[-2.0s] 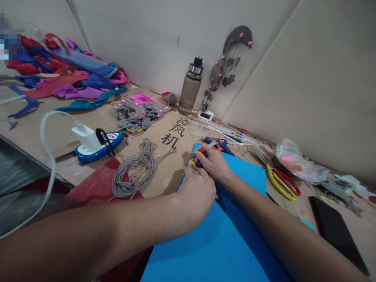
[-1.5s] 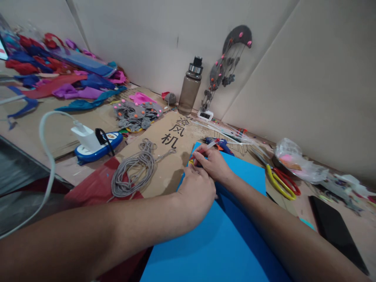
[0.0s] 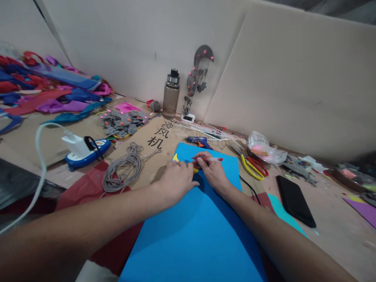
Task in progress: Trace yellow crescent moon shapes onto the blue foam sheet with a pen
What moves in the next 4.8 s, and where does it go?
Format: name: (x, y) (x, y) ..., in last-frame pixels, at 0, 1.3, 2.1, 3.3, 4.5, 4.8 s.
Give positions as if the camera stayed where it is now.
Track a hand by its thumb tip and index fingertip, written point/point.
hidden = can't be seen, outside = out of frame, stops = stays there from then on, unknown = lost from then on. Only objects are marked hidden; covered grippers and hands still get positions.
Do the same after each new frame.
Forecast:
pen with red ends: (207, 159) (207, 159) (227, 159) (211, 160) (191, 150) (188, 151)
yellow crescent moon template: (177, 161) (179, 164) (185, 165) (181, 164) (178, 162) (176, 162)
left hand: (196, 183)/(186, 170) (198, 184)/(189, 175) (197, 185)/(187, 177) (195, 183)/(188, 176) (202, 188)/(190, 173) (206, 190)/(190, 173)
right hand: (197, 157)/(194, 158) (197, 157)/(195, 160) (218, 151)/(214, 150) (201, 158)/(197, 159) (181, 150)/(178, 153) (179, 150)/(177, 153)

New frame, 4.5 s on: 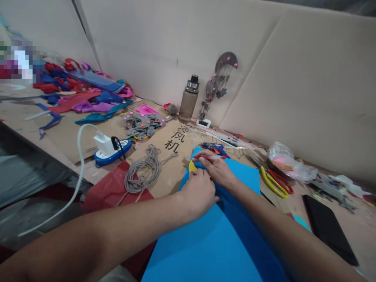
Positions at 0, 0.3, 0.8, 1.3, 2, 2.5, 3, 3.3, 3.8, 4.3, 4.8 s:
pen with red ends: (210, 157) (206, 158) (203, 155) (205, 150) (203, 150) (203, 149) (203, 149) (203, 149) (203, 150) (201, 151) (200, 152)
right hand: (200, 156)/(196, 159) (198, 157)/(194, 159) (199, 153)/(196, 157) (195, 153)/(194, 158) (194, 154)/(193, 159) (193, 155)/(192, 160) (193, 154)/(192, 159) (194, 153)/(192, 158) (193, 154)/(192, 159) (192, 156)/(192, 161) (191, 158)/(192, 164)

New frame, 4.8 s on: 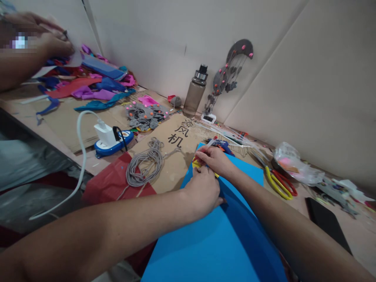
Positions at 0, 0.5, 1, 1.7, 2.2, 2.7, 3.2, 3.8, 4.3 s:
pen with red ends: (205, 148) (205, 148) (207, 147) (209, 148) (215, 147) (239, 167) (239, 171) (235, 173) (238, 171)
yellow crescent moon template: (197, 166) (197, 166) (197, 165) (196, 164) (197, 164) (197, 164) (212, 175) (205, 174) hidden
left hand: (224, 200)/(208, 180) (223, 200)/(207, 180) (224, 200)/(208, 180) (225, 200)/(208, 179) (225, 200)/(208, 182) (221, 197)/(210, 180) (206, 171)/(205, 174) (201, 171)/(204, 169) unknown
right hand: (196, 154)/(196, 160) (196, 153)/(196, 158) (197, 151)/(196, 156) (200, 149)/(198, 153) (208, 143)/(206, 147) (227, 162)/(223, 164) (227, 165)/(222, 166) stops

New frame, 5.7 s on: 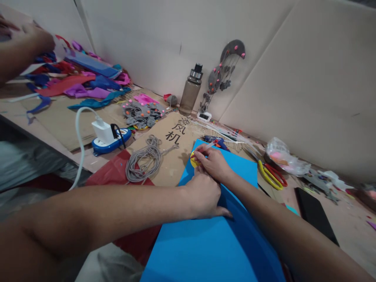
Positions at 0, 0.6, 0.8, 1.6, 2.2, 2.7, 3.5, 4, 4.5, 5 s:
pen with red ends: (204, 149) (204, 150) (204, 150) (204, 148) (205, 147) (204, 147) (203, 148) (207, 149) (232, 164) (229, 165)
yellow crescent moon template: (193, 162) (193, 163) (193, 163) (194, 163) (194, 163) (194, 163) (194, 162) (195, 163) (199, 164) (203, 169)
left hand: (233, 217)/(213, 185) (233, 217)/(212, 186) (232, 216)/(213, 185) (232, 216)/(213, 187) (232, 216)/(213, 183) (233, 216)/(214, 185) (232, 216)/(213, 187) (231, 214)/(212, 185) (231, 213)/(211, 182) (204, 165)/(206, 164)
right hand: (195, 153)/(194, 156) (194, 153)/(194, 157) (194, 153)/(194, 158) (194, 153)/(194, 158) (195, 151)/(195, 154) (194, 151)/(194, 155) (194, 154)/(195, 160) (197, 153)/(198, 158) (221, 162)/(219, 162) (220, 163)/(217, 164)

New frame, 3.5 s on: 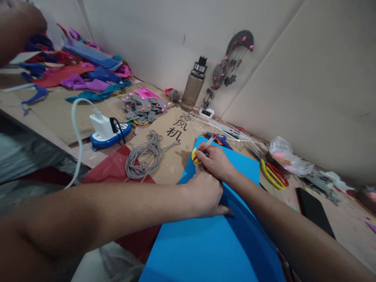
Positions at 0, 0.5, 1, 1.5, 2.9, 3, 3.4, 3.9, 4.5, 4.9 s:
pen with red ends: (206, 146) (209, 146) (235, 163) (232, 163) (235, 166) (236, 166) (217, 158) (212, 158) (213, 159) (215, 159)
yellow crescent moon template: (195, 160) (196, 160) (200, 161) (204, 167) (205, 166) (205, 166) (198, 164) stops
left hand: (233, 215)/(214, 185) (232, 213)/(214, 183) (232, 212)/(212, 180) (205, 163)/(208, 162) (200, 164)/(202, 161) (200, 164)/(202, 162) (197, 161)/(199, 161) stops
right hand: (196, 152)/(196, 157) (199, 151)/(200, 156) (224, 160)/(221, 160) (222, 161)/(219, 163) (223, 161)/(220, 163) (225, 162)/(222, 163) (204, 159)/(202, 161) stops

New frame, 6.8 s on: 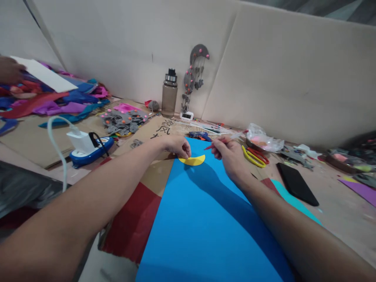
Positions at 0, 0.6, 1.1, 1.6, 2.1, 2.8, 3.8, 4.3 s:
pen with red ends: (220, 143) (220, 156) (221, 154) (222, 153) (220, 154) (218, 154) (215, 156) (212, 156)
left hand: (186, 159)/(188, 158) (190, 162)/(187, 159) (189, 164)/(191, 156) (189, 163)/(197, 160) stops
right hand: (212, 143)/(213, 147) (210, 156)/(207, 159) (212, 155)/(209, 160) (214, 153)/(211, 158) (210, 156)/(207, 161) (208, 156)/(206, 161) (205, 158)/(203, 162) (202, 158)/(201, 163)

